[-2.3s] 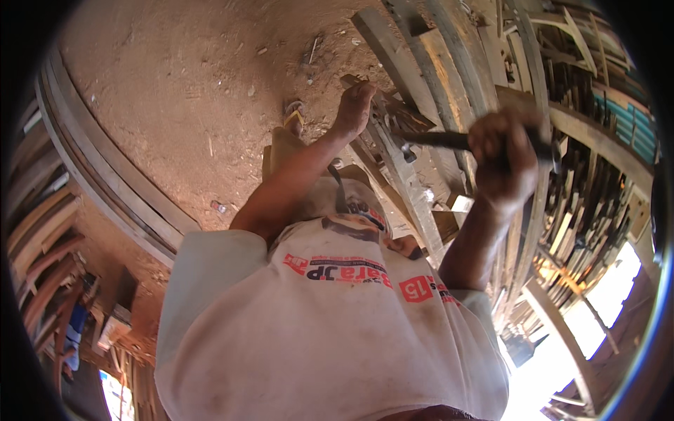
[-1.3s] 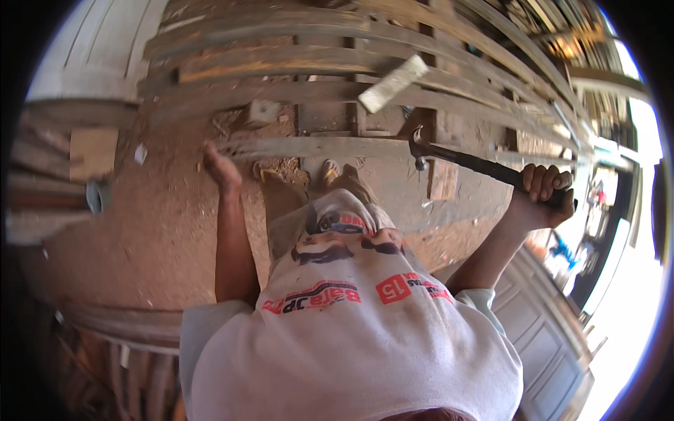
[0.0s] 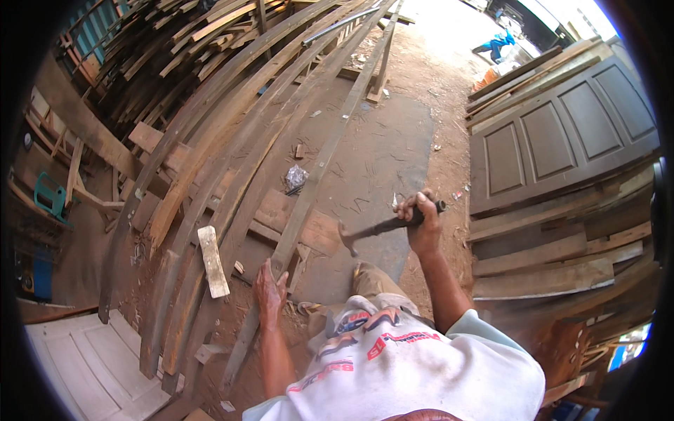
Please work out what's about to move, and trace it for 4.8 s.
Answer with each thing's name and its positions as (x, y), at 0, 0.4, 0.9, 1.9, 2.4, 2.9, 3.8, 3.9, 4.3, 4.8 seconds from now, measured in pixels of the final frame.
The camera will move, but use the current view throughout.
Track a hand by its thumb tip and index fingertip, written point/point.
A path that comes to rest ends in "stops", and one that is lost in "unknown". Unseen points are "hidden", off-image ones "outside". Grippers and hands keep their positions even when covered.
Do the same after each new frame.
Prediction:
claw hammer with black handle: (385, 226) (472, 224) (448, 181) (405, 95) (414, 53) (399, 57) (398, 58) (401, 79) (424, 29) (399, 56)
long narrow weathered wooden plank: (326, 156) (337, 127) (353, 102) (353, 102) (362, 80) (366, 81) (365, 79) (370, 84) (365, 80) (365, 80)
left hand: (284, 275)/(268, 259) (278, 274)/(261, 264) (352, 195)/(341, 181) (389, 66)/(385, 72) (369, 89)/(355, 89) stops
right hand: (421, 197)/(416, 204) (482, 198)/(481, 207) (451, 163)/(451, 170) (405, 99)/(405, 89) (407, 54)/(407, 60) (398, 55)/(400, 63) (399, 62)/(400, 62) (398, 81)/(402, 81) (421, 30)/(412, 32) (396, 58)/(399, 61)

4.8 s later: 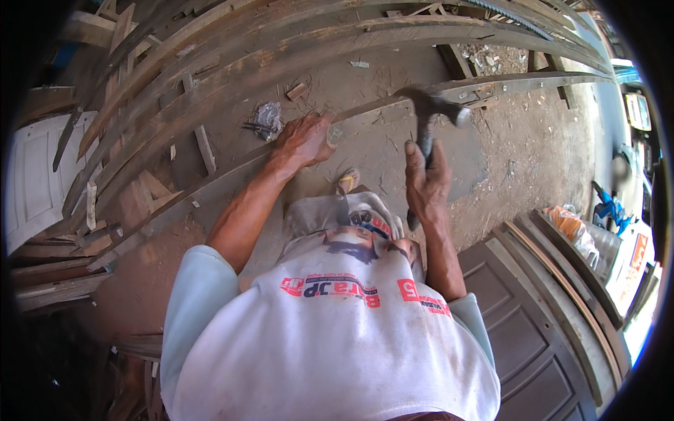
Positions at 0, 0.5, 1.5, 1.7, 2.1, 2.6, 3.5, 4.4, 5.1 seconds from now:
claw hammer with black handle: (423, 147) (402, 144) (496, 214) (403, 165) (448, 156) (410, 181) (453, 175) (417, 203) (455, 191)
long narrow weathered wooden plank: (377, 105) (371, 105) (375, 111) (380, 116) (380, 112) (384, 114) (388, 114) (381, 103) (383, 107)
right hand: (408, 148)/(417, 151) (393, 154)/(403, 161) (496, 218)/(479, 184) (393, 165)/(401, 169) (427, 158)/(428, 160) (403, 166)/(409, 181) (438, 162)/(429, 163) (414, 186)/(418, 187) (429, 180)/(439, 178)

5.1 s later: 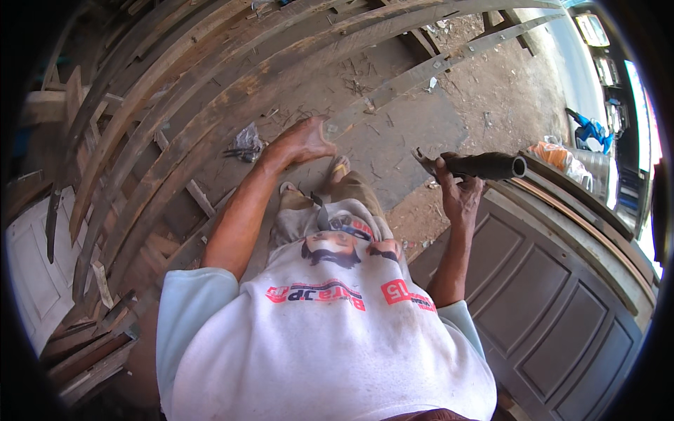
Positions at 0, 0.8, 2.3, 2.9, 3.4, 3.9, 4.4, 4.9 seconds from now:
claw hammer with black handle: (463, 166) (448, 105) (295, 79) (431, 84) (354, 19) (393, 63) (420, 69) (488, 80)
long narrow weathered wooden plank: (371, 102) (362, 100) (359, 113) (365, 112) (383, 96) (364, 109) (362, 110) (374, 104)
left hand: (331, 150)/(323, 132) (329, 145)/(313, 142) (333, 144)/(327, 128) (335, 151)/(330, 129) (330, 146)/(324, 123) (334, 149)/(326, 125) (333, 149)/(329, 122) (331, 147)/(325, 117)
right hand: (439, 163)/(446, 157) (421, 83)/(433, 86) (262, 93)/(273, 78) (467, 33)/(459, 43) (337, 9)/(352, 12) (370, 36)/(364, 33) (439, 19)/(439, 37) (555, 59)/(549, 67)

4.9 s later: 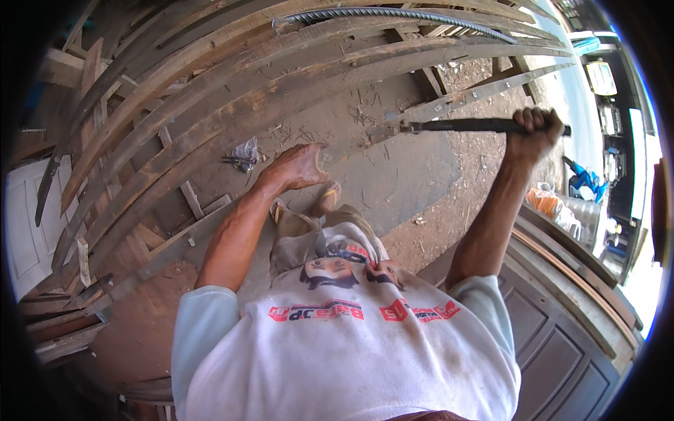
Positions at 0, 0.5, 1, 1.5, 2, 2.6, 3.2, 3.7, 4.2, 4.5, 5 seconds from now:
claw hammer with black handle: (479, 125) (473, 160) (442, 115) (437, 114) (410, 124) (483, 147) (521, 82) (511, 64) (528, 48) (520, 72) (525, 87)
long narrow weathered wooden plank: (369, 137) (303, 179) (303, 179) (303, 179) (303, 179) (303, 179) (303, 179) (303, 179) (303, 179) (396, 107) (406, 105)
small pale wooden block: (83, 262) (83, 262) (83, 262) (78, 280) (64, 251) (299, 156) (417, 127) (424, 113) (434, 103) stops
left hand: (322, 175)/(320, 144) (382, 169)/(393, 146) (368, 127)/(357, 130) (97, 244)/(84, 246) (99, 259)/(84, 256) (264, 152)/(246, 127) (416, 157)/(399, 130) (437, 138)/(399, 123) (437, 125)/(406, 129) stops
right hand: (548, 107)/(540, 115) (548, 163)/(537, 162) (508, 107)/(497, 103) (509, 105)/(490, 101) (475, 136)/(464, 121) (519, 178)/(497, 152) (562, 90)/(545, 78) (557, 55)/(538, 41) (561, 35)/(541, 23) (558, 47)/(534, 50) (568, 60)/(543, 64)

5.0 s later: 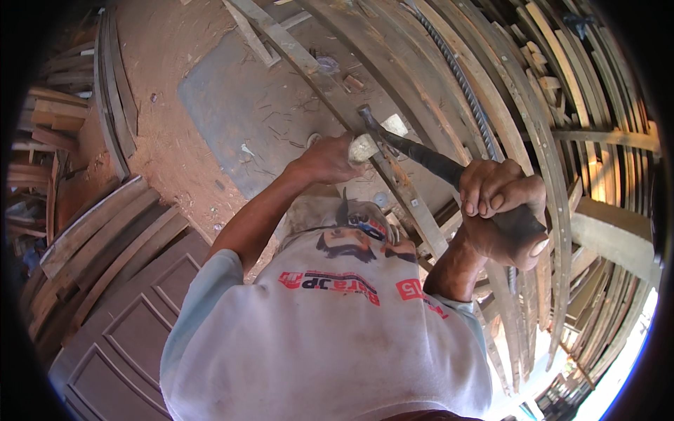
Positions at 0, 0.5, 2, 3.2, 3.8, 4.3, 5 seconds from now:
claw hammer with black handle: (437, 165) (404, 166) (348, 47) (498, 129) (525, 311) (440, 365) (407, 386)
long narrow weathered wooden plank: (384, 168) (392, 165) (379, 159) (462, 314) stops
small pale wooden block: (377, 139) (355, 133) (350, 105) (413, 99) (473, 141) (456, 109) (440, 106)
left hand: (363, 170)/(350, 140) (364, 172)/(356, 144) (351, 161)/(337, 139) (372, 154)/(386, 150) (397, 116)/(389, 95) (392, 91)/(404, 67) (410, 69)/(408, 48)
right hand: (549, 250)/(504, 204) (508, 230)/(475, 218) outside (616, 179)/(583, 155) (529, 376)/(528, 346) (451, 399)/(440, 388) (423, 391)/(413, 386)

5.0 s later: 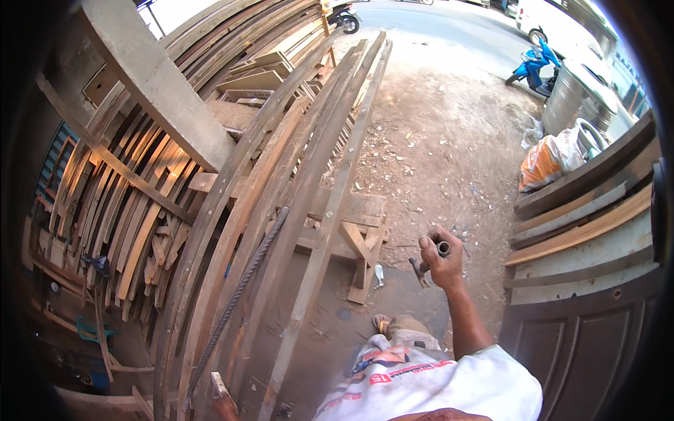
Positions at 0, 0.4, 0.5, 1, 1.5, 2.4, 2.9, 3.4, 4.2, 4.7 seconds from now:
claw hammer with black handle: (430, 262) (461, 280) (462, 284) (463, 284) (486, 229) (473, 129) (467, 101) (461, 80) (439, 52) (438, 47)
long narrow weathered wooden plank: (300, 310) (300, 310) (300, 310) (300, 310) (300, 310) (300, 310) (300, 310) (300, 310) (406, 25) (394, 50)
small pale wooden block: (220, 389) (204, 368) (205, 366) (218, 376) (215, 369) stops
left hand: (223, 390)/(212, 393) (217, 368)/(210, 374) (218, 367)/(211, 373) (234, 382)/(228, 384) (403, 260)/(399, 256) (429, 156)/(425, 156) (428, 130)/(421, 131) (432, 108)/(424, 111) (399, 52)/(389, 43) (384, 56)/(379, 71)
right hand: (424, 236)/(429, 248) (453, 248)/(459, 262) (454, 255)/(459, 268) (448, 261)/(454, 270) (472, 228)/(478, 234) (467, 122)/(470, 131) (461, 96)/(464, 104) (455, 74)/(460, 81) (433, 48)/(437, 54) (429, 43)/(434, 48)

